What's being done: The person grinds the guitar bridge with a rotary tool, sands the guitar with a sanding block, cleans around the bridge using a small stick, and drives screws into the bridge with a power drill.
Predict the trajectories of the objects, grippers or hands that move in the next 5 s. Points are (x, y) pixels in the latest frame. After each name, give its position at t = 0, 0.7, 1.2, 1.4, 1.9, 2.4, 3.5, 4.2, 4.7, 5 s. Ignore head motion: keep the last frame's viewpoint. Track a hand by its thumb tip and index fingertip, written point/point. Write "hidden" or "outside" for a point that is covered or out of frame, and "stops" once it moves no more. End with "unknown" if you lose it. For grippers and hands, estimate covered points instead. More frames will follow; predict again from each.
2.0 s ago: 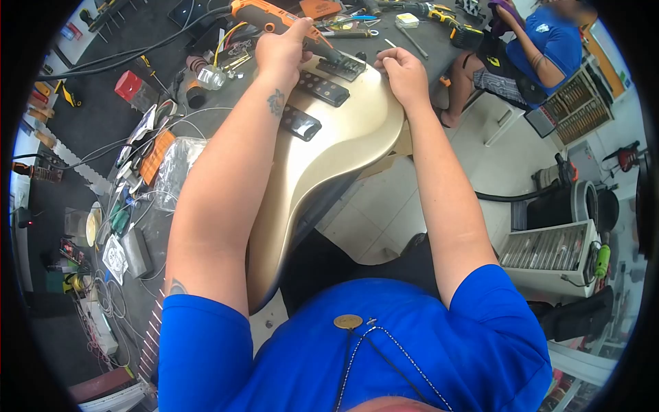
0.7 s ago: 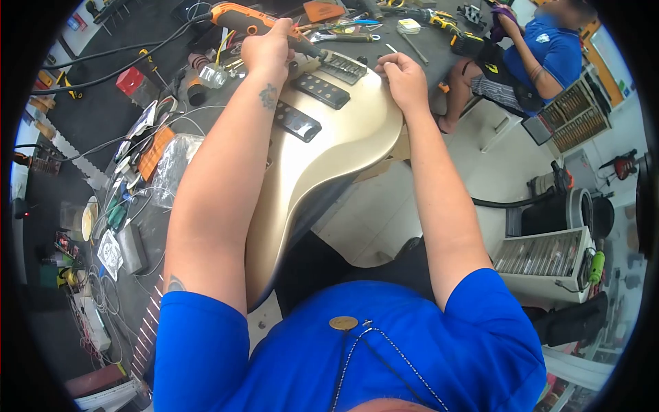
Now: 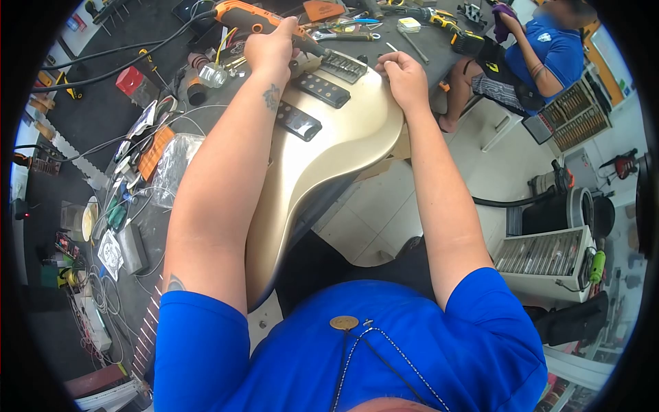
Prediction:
orange and grey rotary tool: (266, 24) (276, 22) (289, 19) (297, 20) (304, 21) (289, 18) (303, 23) stops
left hand: (295, 19)/(289, 31) (305, 19)/(299, 31) (320, 21)/(313, 30) (327, 20)/(320, 29) (334, 22)/(326, 32) (320, 19)/(313, 29) (333, 22)/(328, 28) (328, 22)/(323, 29) stops

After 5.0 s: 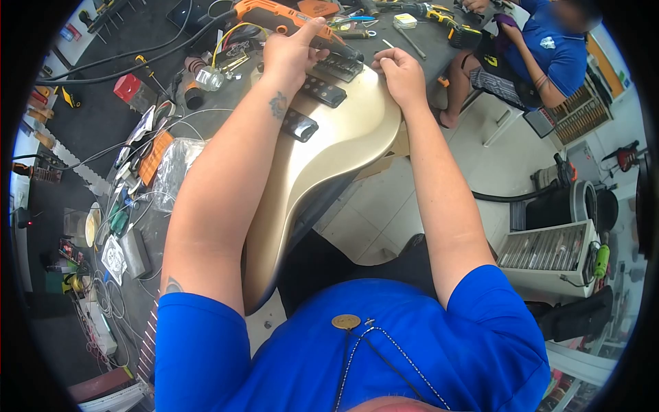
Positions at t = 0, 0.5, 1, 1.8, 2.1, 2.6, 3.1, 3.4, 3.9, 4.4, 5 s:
orange and grey rotary tool: (292, 23) (284, 24) (287, 23) (275, 24) (272, 24) (268, 25) (273, 25) (280, 25) (299, 25) (292, 24) (249, 31)
left hand: (321, 21)/(313, 31) (315, 20)/(310, 29) (317, 20)/(313, 30) (305, 19)/(301, 28) (302, 18)/(297, 28) (297, 18)/(291, 28) (303, 18)/(298, 29) (312, 19)/(306, 30) (329, 21)/(324, 31) (321, 19)/(316, 30) (274, 15)/(273, 27)

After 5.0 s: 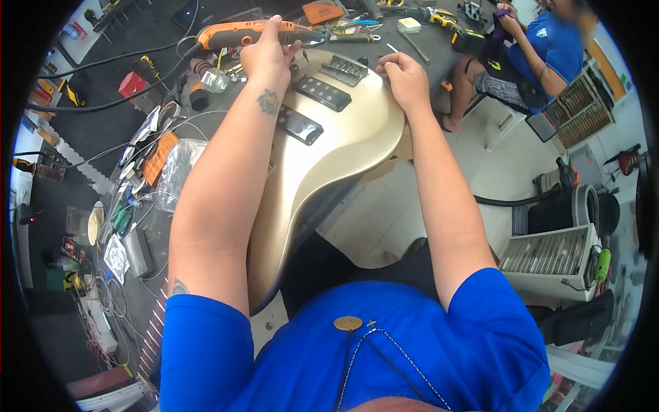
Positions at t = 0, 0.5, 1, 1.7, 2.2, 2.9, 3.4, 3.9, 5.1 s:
orange and grey rotary tool: (255, 34) (257, 36) (255, 35) (239, 30) (249, 31) (270, 52) (265, 52) (264, 51) (261, 48)
left hand: (280, 18)/(279, 30) (267, 17)/(269, 27) (257, 16)/(263, 23) (267, 18)/(268, 21) (279, 17)/(274, 21) (313, 47)/(290, 39) (306, 46)/(294, 44) stops
right hand: (388, 65)/(380, 62) (387, 65)/(380, 63) (382, 55)/(375, 54) (224, 41)/(240, 23) (396, 42)/(391, 46) (381, 51)/(382, 60) stops

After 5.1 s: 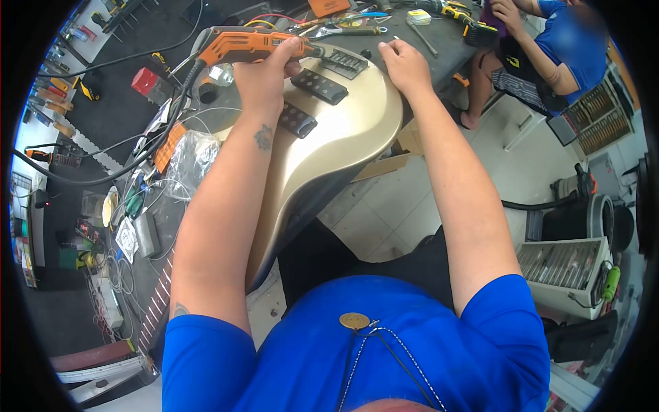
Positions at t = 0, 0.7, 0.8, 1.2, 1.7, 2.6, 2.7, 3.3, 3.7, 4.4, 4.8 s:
orange and grey rotary tool: (255, 45) (263, 43) (264, 43) (266, 42) (276, 42) (282, 42) (285, 44) (285, 43) (290, 44) (233, 62) (225, 63)
left hand: (296, 39)/(287, 40) (307, 42)/(296, 41) (309, 43)/(298, 41) (314, 44)/(303, 43) (322, 47)/(312, 44) (333, 50)/(322, 46) (335, 52)/(323, 46) (338, 53)/(328, 53) (338, 56)/(327, 50) (247, 38)/(250, 45) (237, 40)/(243, 50)

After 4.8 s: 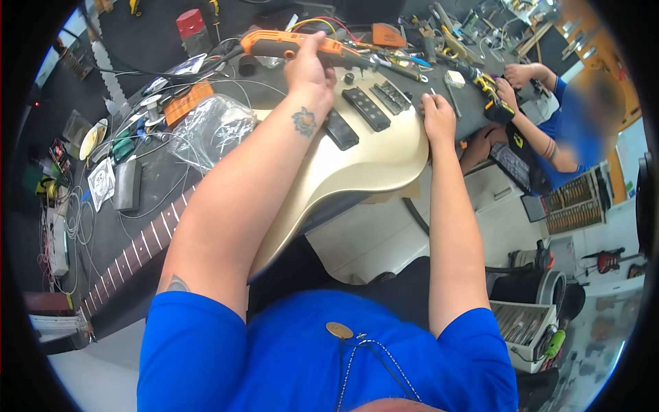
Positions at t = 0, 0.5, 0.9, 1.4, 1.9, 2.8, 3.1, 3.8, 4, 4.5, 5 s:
orange and grey rotary tool: (297, 46) (330, 44) (304, 36) (311, 40) (344, 39) outside hidden hidden hidden hidden hidden
left hand: (321, 32)/(317, 43) (363, 42)/(361, 42) (351, 36)/(354, 37) (360, 37)/(362, 37) (384, 67)/(386, 25) outside unknown
right hand: (424, 95)/(422, 102) (335, 17)/outside (287, 55)/(288, 15) (307, 55)/(297, 17) (417, 56)/(410, 38) (485, 134)/(502, 113) (487, 207)/(490, 202) (444, 227)/(444, 224) (439, 236)/(440, 234) (414, 252)/(415, 249) (349, 273)/(357, 270)

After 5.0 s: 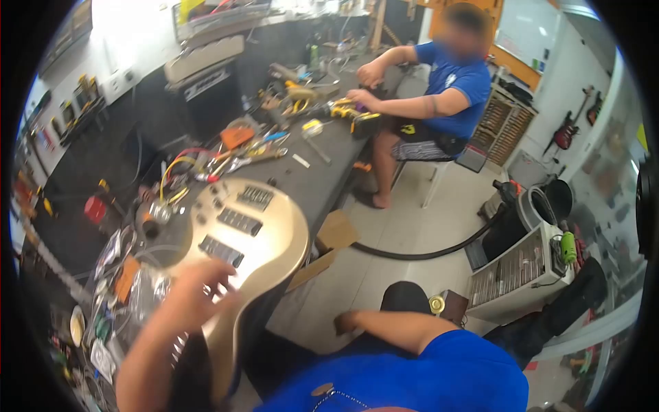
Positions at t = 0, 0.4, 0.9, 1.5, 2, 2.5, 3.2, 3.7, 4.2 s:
grey sanding block: (122, 356) (122, 356) (122, 356) (122, 356) (122, 356) (122, 356) (126, 362) (213, 188) (252, 193)
left hand: (227, 295)/(225, 278) (267, 298)/(266, 284) (267, 300)/(267, 286) (264, 296)/(264, 283) (265, 298)/(264, 285) (264, 301)/(263, 292) (124, 350)/(105, 342) (208, 206)/(219, 170) (235, 198)/(255, 176)
right hand: (336, 338)/(342, 331) (315, 338)/(324, 335) (307, 288)/(310, 287) (340, 207)/(342, 203) (285, 180)/(290, 178) stops

